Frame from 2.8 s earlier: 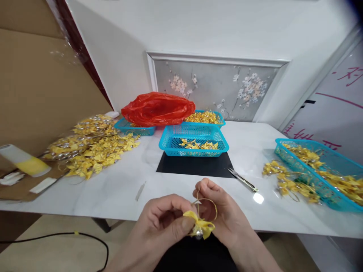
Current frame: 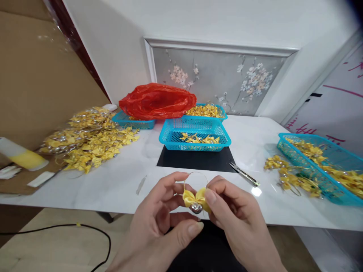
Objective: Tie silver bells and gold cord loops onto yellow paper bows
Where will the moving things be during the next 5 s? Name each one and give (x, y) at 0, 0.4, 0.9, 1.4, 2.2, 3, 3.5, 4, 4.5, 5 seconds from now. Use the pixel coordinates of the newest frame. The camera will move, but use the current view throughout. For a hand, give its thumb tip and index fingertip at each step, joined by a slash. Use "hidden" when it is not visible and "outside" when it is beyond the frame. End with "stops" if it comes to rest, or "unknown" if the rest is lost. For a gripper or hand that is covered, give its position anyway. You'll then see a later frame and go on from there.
yellow bow with silver bell and gold loop: (196, 200) (193, 198) (193, 199) (197, 195) (195, 203) (191, 199) (189, 191) (187, 191) (185, 188) (183, 192)
needle with thin thread: hidden hidden hidden hidden (199, 222) (207, 208) (175, 227) (181, 226) (188, 224) (177, 219)
left hand: (207, 217)/(192, 178) (199, 206)/(189, 182) (201, 207)/(192, 186) (189, 207)/(191, 191) (190, 202)/(193, 188) (185, 197)/(193, 198) (188, 192)/(195, 202) (186, 191)/(190, 201) (185, 194)/(189, 200) (178, 189)/(183, 204)
right hand: (205, 190)/(209, 210) (204, 191)/(206, 210) (206, 190)/(204, 207) (204, 194)/(204, 210) (202, 183)/(206, 201) (218, 189)/(207, 200) (180, 240)/(177, 256) unknown

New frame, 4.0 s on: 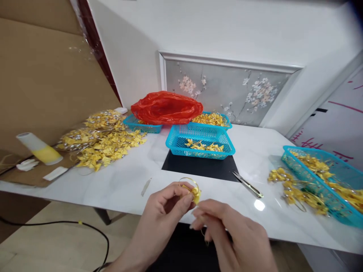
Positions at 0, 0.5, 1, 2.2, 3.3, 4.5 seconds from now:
yellow bow with silver bell and gold loop: (193, 193) (192, 191) (189, 195) (187, 198) (187, 199) (193, 195)
needle with thin thread: (187, 227) (194, 225) (183, 220) (184, 223) (181, 224) hidden
left hand: (193, 194)/(196, 203) (192, 196)/(195, 203) (185, 191)/(189, 206) (182, 186)/(185, 197) (186, 186)/(188, 194) (177, 183)/(185, 193)

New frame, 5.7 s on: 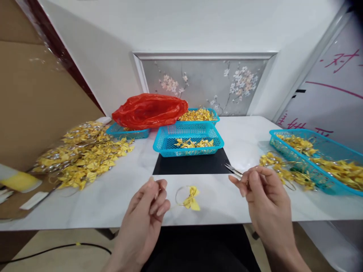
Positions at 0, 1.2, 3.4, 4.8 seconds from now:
yellow bow with silver bell and gold loop: (191, 199) (198, 214) (181, 203) (177, 203)
left hand: (162, 179)/(161, 193) (201, 207)/(201, 211) (181, 201)/(183, 194) (177, 206)/(175, 197)

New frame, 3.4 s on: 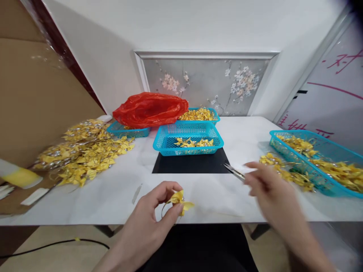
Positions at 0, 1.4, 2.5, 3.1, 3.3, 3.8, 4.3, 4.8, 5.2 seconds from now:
yellow bow with silver bell and gold loop: (179, 202) (175, 202) (175, 204) (175, 204) (174, 205) (172, 200) (169, 202) (168, 210) (168, 203)
metal thread snips: (237, 173) hidden (192, 210) (192, 208) (192, 208) (206, 196) (235, 170) (238, 175) (238, 175)
left hand: (179, 200)/(181, 193) (175, 205)/(173, 196) (177, 207)/(177, 200) (179, 206)/(179, 202) (178, 206)/(179, 202) (176, 202)/(170, 187) (169, 203)/(173, 198) (163, 210)/(174, 213) (159, 198)/(158, 191)

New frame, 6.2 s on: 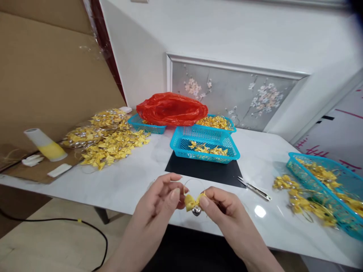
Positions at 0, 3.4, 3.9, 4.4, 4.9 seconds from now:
needle with thin thread: hidden hidden (199, 207) (208, 206) (216, 205)
left hand: (178, 187)/(182, 180) (59, 177)/(63, 167) (196, 205)/(205, 205) (189, 192)/(188, 207) (203, 205)/(208, 215)
right hand: (198, 196)/(198, 214) (197, 195)/(191, 188) (199, 195)/(190, 179) (215, 194)/(206, 181) (210, 202)/(209, 218)

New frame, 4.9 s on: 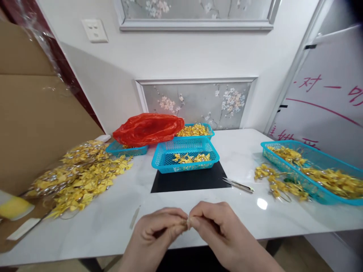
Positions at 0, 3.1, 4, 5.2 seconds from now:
yellow bow with silver bell and gold loop: hidden (176, 157) (197, 168) (195, 202)
left hand: (186, 224)/(191, 233) (180, 151)/(180, 148) (197, 164)/(193, 165) (200, 208)/(193, 189)

